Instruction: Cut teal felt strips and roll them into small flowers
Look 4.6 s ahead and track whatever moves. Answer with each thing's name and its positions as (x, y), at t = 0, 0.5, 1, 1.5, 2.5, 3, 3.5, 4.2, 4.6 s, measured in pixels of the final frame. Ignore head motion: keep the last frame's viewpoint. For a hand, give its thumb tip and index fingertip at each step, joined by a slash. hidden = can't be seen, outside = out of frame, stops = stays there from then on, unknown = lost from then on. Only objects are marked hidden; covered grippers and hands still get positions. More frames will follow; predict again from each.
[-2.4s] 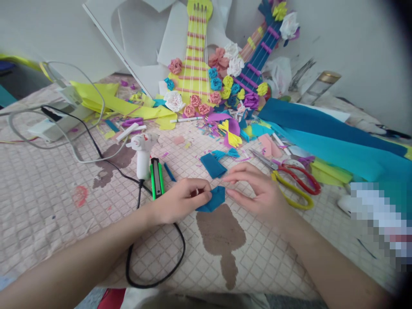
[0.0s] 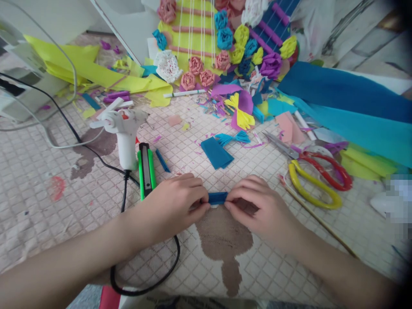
right hand: (229, 201)/(229, 207) (229, 199)/(230, 207) (229, 202)/(232, 209) (228, 200)/(232, 208) (223, 216)/(214, 211) (228, 210)/(217, 208) (238, 211)/(234, 219) (232, 194)/(230, 199) (231, 195)/(230, 201)

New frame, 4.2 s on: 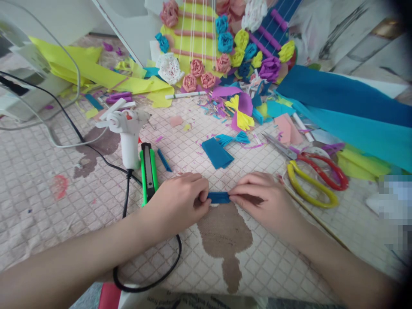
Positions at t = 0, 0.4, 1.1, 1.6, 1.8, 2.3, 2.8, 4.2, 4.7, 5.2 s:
left hand: (203, 198)/(200, 204) (204, 198)/(200, 203) (203, 198)/(201, 202) (207, 199)/(215, 199) (207, 199)/(215, 199) (209, 198)/(213, 200) (209, 198)/(212, 201) (211, 195)/(210, 198) (209, 198)/(213, 196) (211, 197)/(215, 199)

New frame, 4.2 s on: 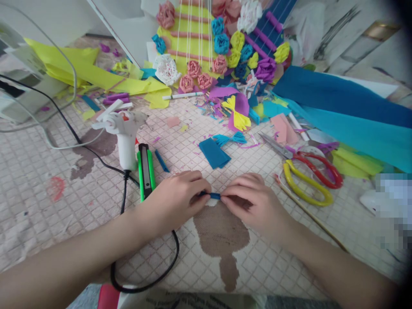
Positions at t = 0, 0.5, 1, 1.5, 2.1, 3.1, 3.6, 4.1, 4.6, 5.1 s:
folded teal felt piece: (214, 196) (214, 196) (217, 195) (217, 192) (220, 190) (223, 187) (225, 164) (218, 187) (210, 198) (210, 200)
narrow rolled teal felt strip: (162, 160) (162, 160) (162, 160) (162, 160) (162, 160) (162, 160) (166, 167) (191, 183) (200, 195) (202, 198)
left hand: (208, 195)/(208, 198) (206, 198)/(210, 196) (208, 197)/(212, 198) (216, 197)/(217, 204) (214, 194)/(216, 203) (202, 186)/(209, 184) (159, 166)/(165, 172) (196, 178)/(194, 179) (211, 187)/(206, 184) (214, 194)/(210, 190)
right hand: (224, 195)/(222, 201) (225, 198)/(222, 199) (224, 199)/(223, 195) (222, 196)/(220, 198) (225, 192)/(221, 195) (226, 183)/(227, 188) (231, 158)/(234, 166) (221, 186)/(224, 190) (212, 193)/(216, 202) (213, 192)/(219, 202)

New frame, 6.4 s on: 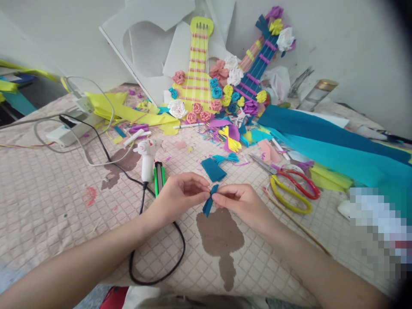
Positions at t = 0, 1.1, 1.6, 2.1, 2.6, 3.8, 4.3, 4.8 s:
folded teal felt piece: (210, 201) (223, 182) (222, 184) (217, 191) (218, 191) (211, 187) (208, 181) (180, 163)
green utility knife: (160, 181) (160, 181) (160, 181) (160, 181) (160, 181) (160, 181) (160, 181) (157, 196)
left hand: (212, 195)/(209, 189) (218, 205)/(217, 195) (214, 198)/(215, 198) (215, 195)/(214, 197) (213, 195)/(215, 195) (205, 189)/(209, 187) (195, 181)/(193, 186) (168, 191)/(154, 200)
right hand: (211, 197)/(211, 204) (225, 179)/(224, 185) (224, 180)/(224, 189) (218, 187)/(220, 197) (218, 192)/(216, 181) (221, 188)/(220, 185) (220, 183)/(217, 180) (189, 164)/(189, 164)

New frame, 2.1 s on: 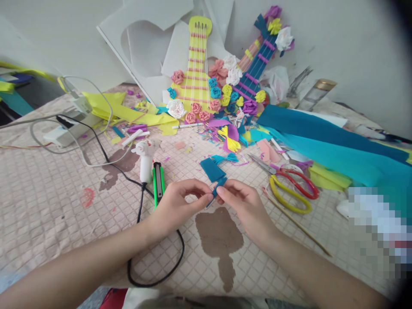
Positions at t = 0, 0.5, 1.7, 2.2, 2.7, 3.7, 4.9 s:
folded teal felt piece: (216, 191) (217, 191) (210, 187) (207, 182) (179, 164) (184, 170) (184, 170)
teal felt rectangle: (212, 169) (212, 169) (212, 169) (212, 169) (212, 169) (212, 169) (215, 187)
green utility knife: (158, 185) (158, 185) (158, 185) (158, 185) (156, 197) (168, 181) (172, 164)
left hand: (214, 196)/(213, 197) (212, 196)/(213, 196) (204, 190)/(208, 187) (194, 182)/(191, 186) (166, 191)/(153, 201) (175, 183)/(165, 187) (211, 178)/(205, 189)
right hand: (217, 188)/(219, 198) (217, 193)/(215, 182) (220, 189)/(219, 186) (218, 184)/(216, 181) (188, 165)/(188, 164) (210, 157)/(208, 159) (220, 182)/(218, 184)

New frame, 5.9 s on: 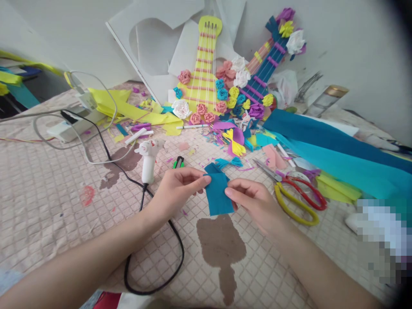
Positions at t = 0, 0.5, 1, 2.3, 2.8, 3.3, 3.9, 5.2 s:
teal felt rectangle: (219, 194) (220, 190) (220, 195) (209, 192) (199, 178) (210, 157) (228, 168) (208, 150)
scissors with red and yellow handles: (286, 186) (286, 186) (286, 186) (286, 186) (285, 185) (391, 161) (287, 154) (233, 194)
left hand: (213, 179)/(208, 184) (216, 186)/(209, 196) (226, 196)/(227, 197) (214, 186)/(201, 203) (203, 170)/(194, 187) (217, 147)/(209, 169) (238, 158)/(226, 176) (217, 125)/(211, 142)
right hand: (224, 190)/(224, 193) (225, 188)/(225, 193) (225, 195)/(221, 195) (247, 177)/(242, 176) (286, 195)/(286, 184) (333, 163)/(347, 167) (242, 171)/(259, 165) (213, 219)/(210, 204)

